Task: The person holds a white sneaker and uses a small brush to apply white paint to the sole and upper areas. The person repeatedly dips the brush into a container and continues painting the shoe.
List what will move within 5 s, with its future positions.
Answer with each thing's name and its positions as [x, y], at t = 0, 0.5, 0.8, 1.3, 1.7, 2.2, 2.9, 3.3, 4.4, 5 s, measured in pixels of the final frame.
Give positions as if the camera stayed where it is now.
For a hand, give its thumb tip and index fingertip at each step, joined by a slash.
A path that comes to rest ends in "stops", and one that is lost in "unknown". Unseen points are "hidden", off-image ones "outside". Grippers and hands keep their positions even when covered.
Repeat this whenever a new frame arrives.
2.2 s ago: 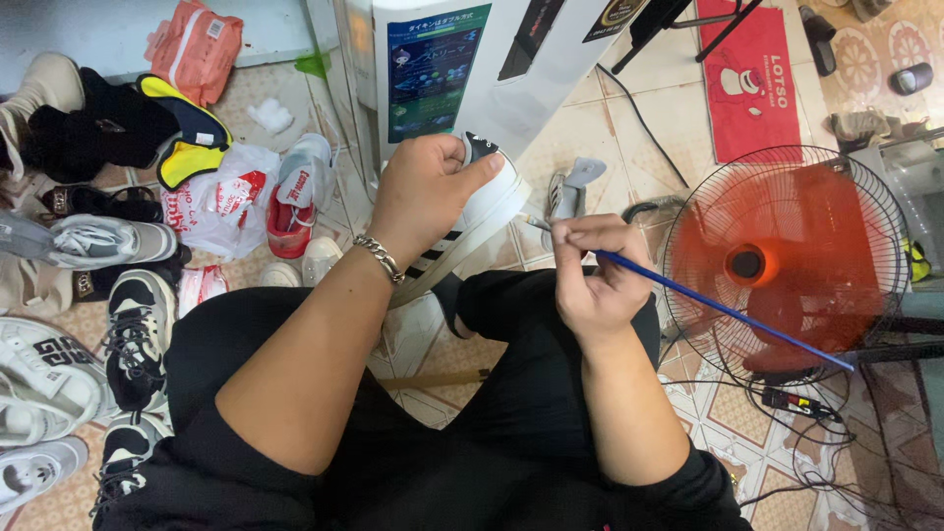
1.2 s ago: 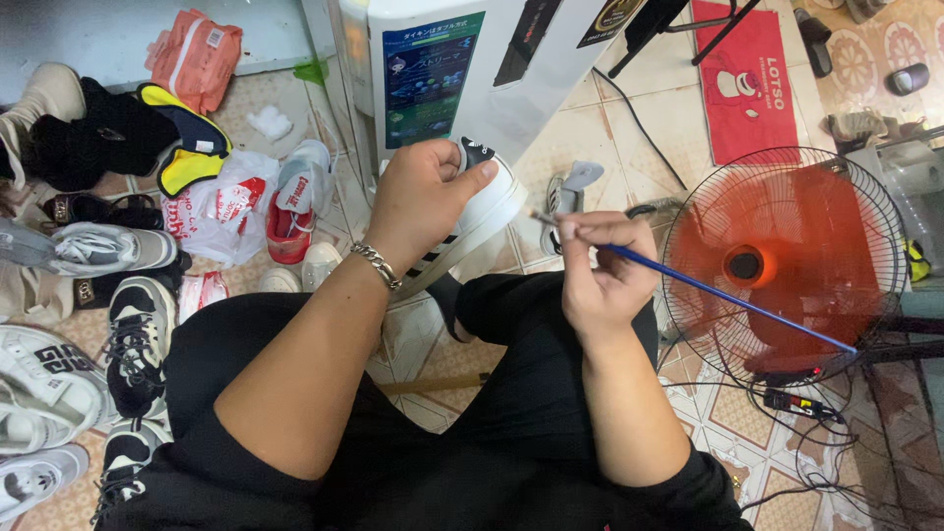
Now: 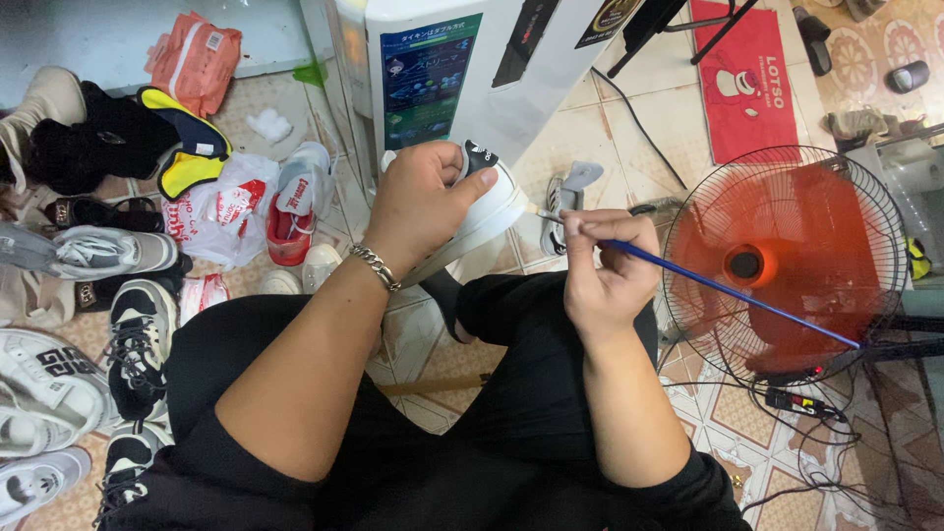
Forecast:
long blue paintbrush: [693, 276] [688, 278] [687, 279] [689, 278] [685, 278] [687, 280] [685, 280] [689, 274] [695, 262] [696, 257]
left hand: [479, 176]/[473, 185] [479, 175]/[473, 182] [479, 177]/[471, 186] [482, 180]/[473, 189] [483, 180]/[475, 189] [486, 184]/[478, 191] [488, 188]/[477, 200] [491, 188]/[476, 202] [490, 190]/[477, 204] [496, 193]/[471, 209]

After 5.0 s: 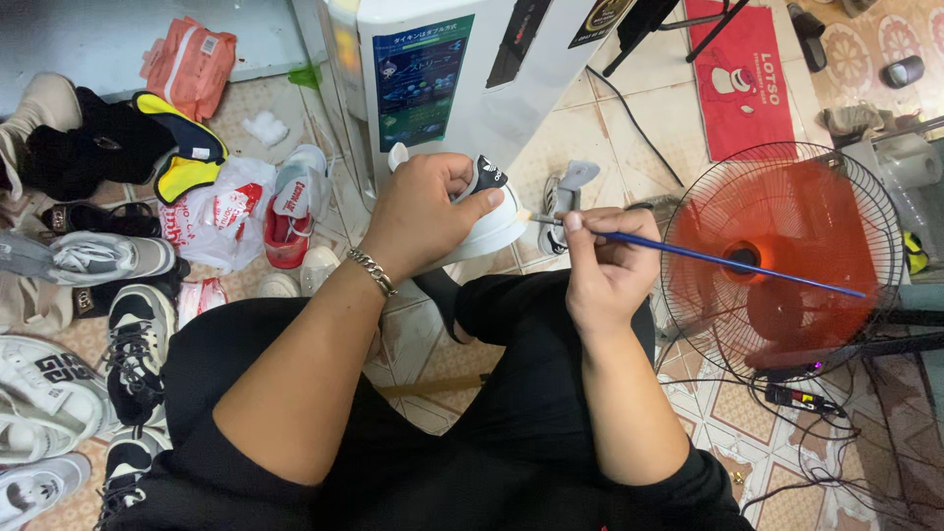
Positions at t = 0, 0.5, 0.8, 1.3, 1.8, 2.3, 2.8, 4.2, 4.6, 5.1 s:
white sneaker with black stripes and heel tab: [472, 221] [472, 221] [473, 221] [480, 212] [459, 207] [465, 203] [471, 205] stops
long blue paintbrush: [692, 255] [694, 262] [695, 263] [784, 171] outside outside outside [688, 275] stops
left hand: [492, 194]/[468, 211] [487, 192]/[471, 208] [486, 192]/[471, 207] [489, 188]/[476, 194] [476, 170]/[464, 187] [482, 171]/[466, 197] [486, 177]/[469, 200] [496, 185]/[473, 196] stops
right hand: [571, 216]/[590, 229] [566, 223]/[588, 237] [568, 223]/[590, 237] [660, 102]/[686, 112] outside outside outside [558, 235]/[579, 247] stops

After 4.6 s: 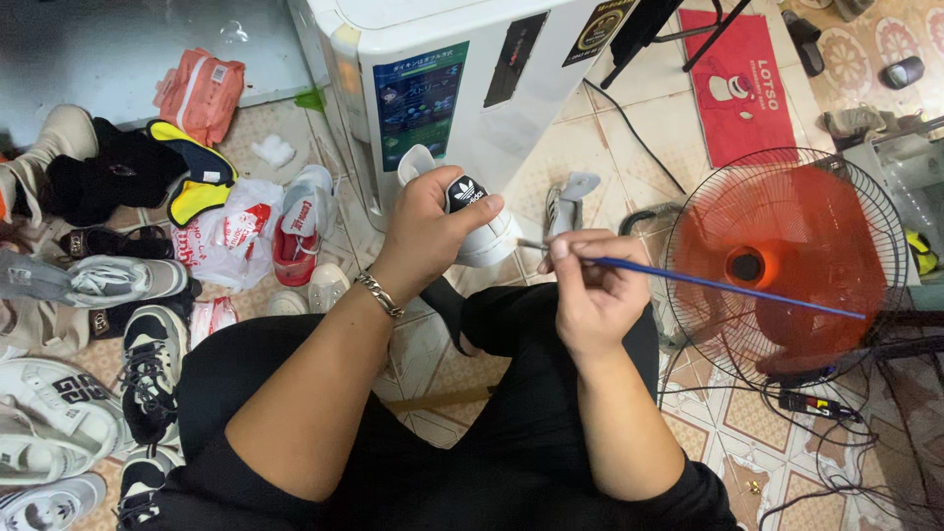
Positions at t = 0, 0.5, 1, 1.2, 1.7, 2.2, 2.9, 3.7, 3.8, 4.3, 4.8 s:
long blue paintbrush: [686, 277] [686, 281] [689, 279] [686, 281] [692, 280] [688, 281] [694, 283] [693, 273] [699, 269] [687, 264] [689, 258]
right hand: [560, 241]/[579, 254] [558, 245]/[579, 256] [567, 237]/[586, 250] [556, 244]/[577, 257] [562, 241]/[579, 256] [557, 243]/[576, 255] [566, 239]/[584, 253] [572, 243]/[592, 255] [577, 238]/[596, 250] [578, 236]/[598, 245] [582, 231]/[603, 239]

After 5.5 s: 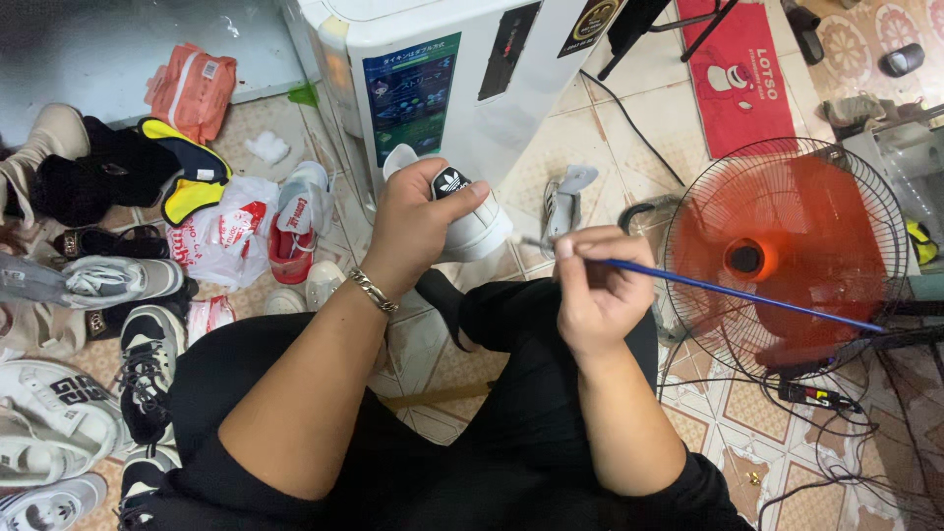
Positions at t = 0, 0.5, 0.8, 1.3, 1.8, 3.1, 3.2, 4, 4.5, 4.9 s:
white sneaker with black stripes and heel tab: [462, 212] [459, 226] [459, 231] [457, 236] [457, 236] [456, 237] [454, 236] [459, 230] [459, 229] [460, 218]
long blue paintbrush: [696, 283] [687, 283] [684, 282] [673, 275] [669, 275] [679, 267] [682, 266] [685, 255] [684, 254] [696, 258]
right hand: [558, 237]/[578, 256] [555, 235]/[572, 251] [554, 235]/[570, 250] [543, 236]/[561, 249] [536, 238]/[555, 251] [550, 231]/[566, 243] [552, 233]/[569, 243] [566, 226]/[584, 237] stops

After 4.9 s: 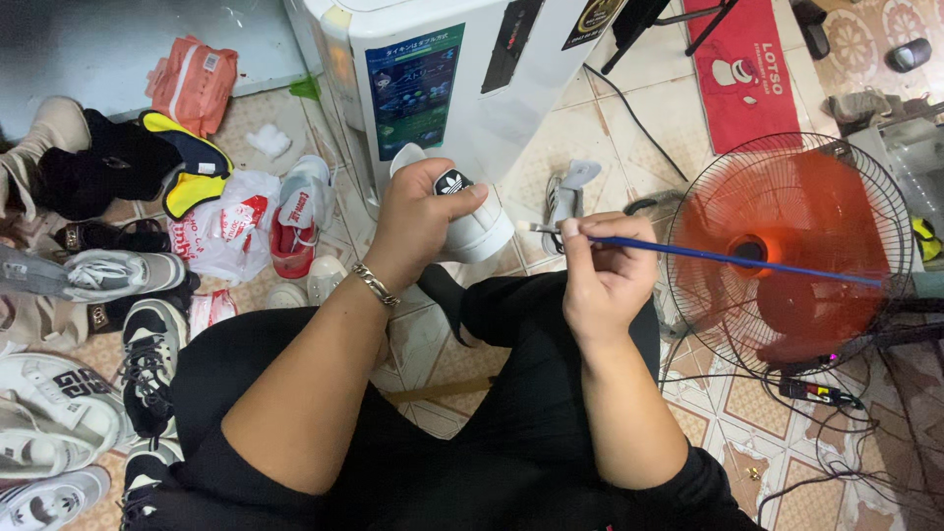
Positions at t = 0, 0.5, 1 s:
right hand: [571, 223]/[591, 237] [573, 224]/[594, 234] [603, 212]/[619, 221]

